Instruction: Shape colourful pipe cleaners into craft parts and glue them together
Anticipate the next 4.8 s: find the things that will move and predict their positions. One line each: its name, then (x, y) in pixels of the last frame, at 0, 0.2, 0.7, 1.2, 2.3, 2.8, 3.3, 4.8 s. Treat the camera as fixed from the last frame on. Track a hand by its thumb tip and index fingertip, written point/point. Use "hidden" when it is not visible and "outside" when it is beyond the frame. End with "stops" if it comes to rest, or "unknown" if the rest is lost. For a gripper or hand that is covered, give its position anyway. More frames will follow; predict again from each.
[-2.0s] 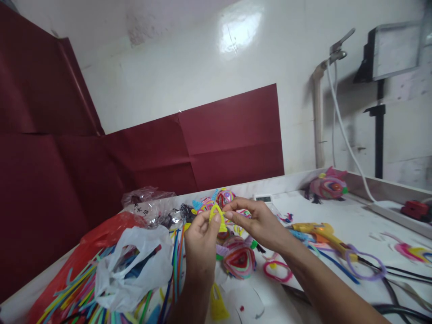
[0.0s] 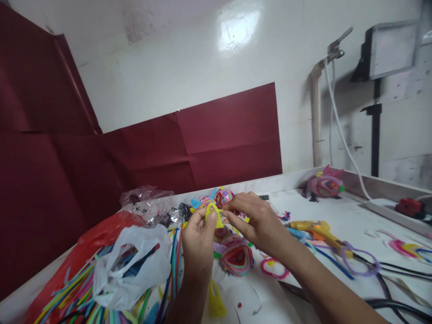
yellow pipe cleaner craft piece: (215, 214) (215, 214) (217, 214) (218, 216) (222, 225) stops
left hand: (216, 212)/(217, 212) (218, 212)/(218, 213) (218, 215)/(221, 216) (218, 216)/(221, 218) (231, 220)/(229, 222) (224, 219)/(224, 216) (223, 220)/(225, 216) (215, 215)/(216, 220)
right hand: (225, 213)/(225, 217) (225, 213)/(226, 219) (230, 216)/(235, 227) (226, 216)/(234, 227) (226, 220)/(228, 223) (221, 218)/(227, 221) (218, 223)/(227, 218) (219, 222)/(226, 224)

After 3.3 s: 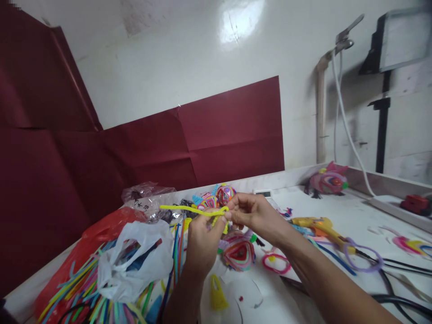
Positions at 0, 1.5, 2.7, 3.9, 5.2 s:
left hand: (225, 216)/(227, 212) (217, 211)/(218, 216) (217, 207)/(218, 215) (218, 210)/(218, 224) (225, 213)/(224, 205)
right hand: (220, 219)/(230, 214) (222, 218)/(229, 220) (221, 215)/(225, 218) (219, 217)/(225, 218) (225, 210)/(226, 213)

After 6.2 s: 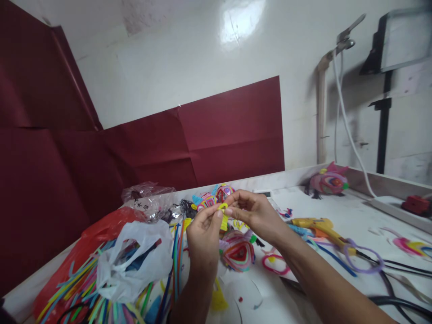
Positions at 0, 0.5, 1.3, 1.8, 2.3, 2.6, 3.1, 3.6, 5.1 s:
yellow pipe cleaner craft piece: (223, 216) (221, 216) (223, 215) (222, 213) (222, 214) (222, 214) (223, 216) (227, 217) (235, 221)
left hand: (221, 211)/(221, 206) (219, 210)/(219, 205) (220, 210)/(220, 206) (221, 210)/(219, 207) (224, 211)/(223, 208) (223, 212)/(223, 209) (225, 214)/(225, 211) (226, 216)/(229, 214) (233, 222)/(239, 224)
right hand: (222, 212)/(225, 208) (226, 208)/(221, 209) (224, 207)/(229, 217) (227, 210)/(229, 216) (228, 210)/(229, 217) (229, 211)/(229, 217) (230, 212)/(233, 218) (232, 213)/(235, 221) (244, 220)/(248, 227)

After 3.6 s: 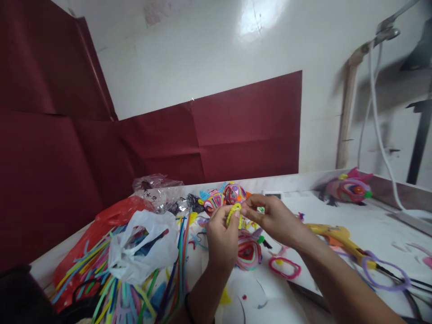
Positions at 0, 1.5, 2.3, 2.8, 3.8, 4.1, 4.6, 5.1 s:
yellow pipe cleaner craft piece: (236, 213) (246, 218) (245, 219) (245, 219) (242, 214) (242, 214) (242, 216) (235, 215)
left hand: (235, 212)/(238, 210) (244, 219)/(250, 222) (246, 220)/(252, 215) (245, 220)/(251, 216) (242, 211)/(244, 210) (243, 212)/(245, 209) (241, 217)/(247, 217) (237, 208)/(237, 211)
right hand: (243, 209)/(245, 218) (256, 218)/(259, 225) (247, 216)/(260, 226) (247, 215)/(260, 225) (251, 212)/(251, 218) (251, 213)/(252, 218) (251, 218)/(254, 222) (259, 207)/(252, 208)

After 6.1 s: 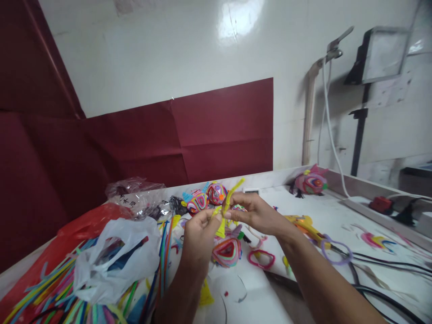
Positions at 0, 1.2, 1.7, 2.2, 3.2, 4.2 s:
yellow pipe cleaner craft piece: (220, 221) (231, 225) (229, 225) (230, 227) (214, 220) (215, 221)
left hand: (222, 215)/(224, 215) (232, 224)/(237, 230) (229, 224)/(233, 228) (230, 226)/(230, 235) (210, 206)/(212, 218) (211, 206)/(209, 214)
right hand: (223, 216)/(226, 217) (236, 227)/(236, 217) (232, 225)/(233, 219) (238, 225)/(234, 221) (220, 217)/(219, 218) (217, 215)/(217, 216)

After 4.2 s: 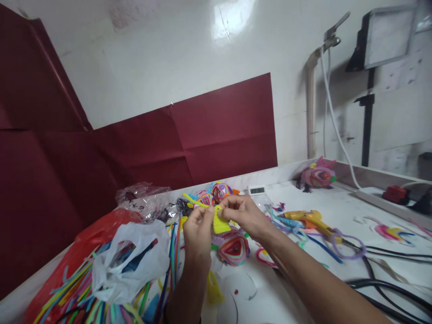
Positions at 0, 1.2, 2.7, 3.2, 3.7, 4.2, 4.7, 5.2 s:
left hand: (214, 206)/(213, 214) (221, 210)/(217, 210) (217, 211)/(217, 208) (216, 212)/(217, 209) (216, 210)/(214, 207) (217, 209)/(214, 207) (221, 211)/(217, 209) (219, 214)/(220, 213)
right hand: (220, 215)/(221, 216) (216, 219)/(220, 217) (217, 212)/(224, 210) (218, 210)/(222, 207) (219, 208)/(222, 210) (221, 207)/(221, 210) (220, 205)/(225, 213) (228, 209)/(226, 215)

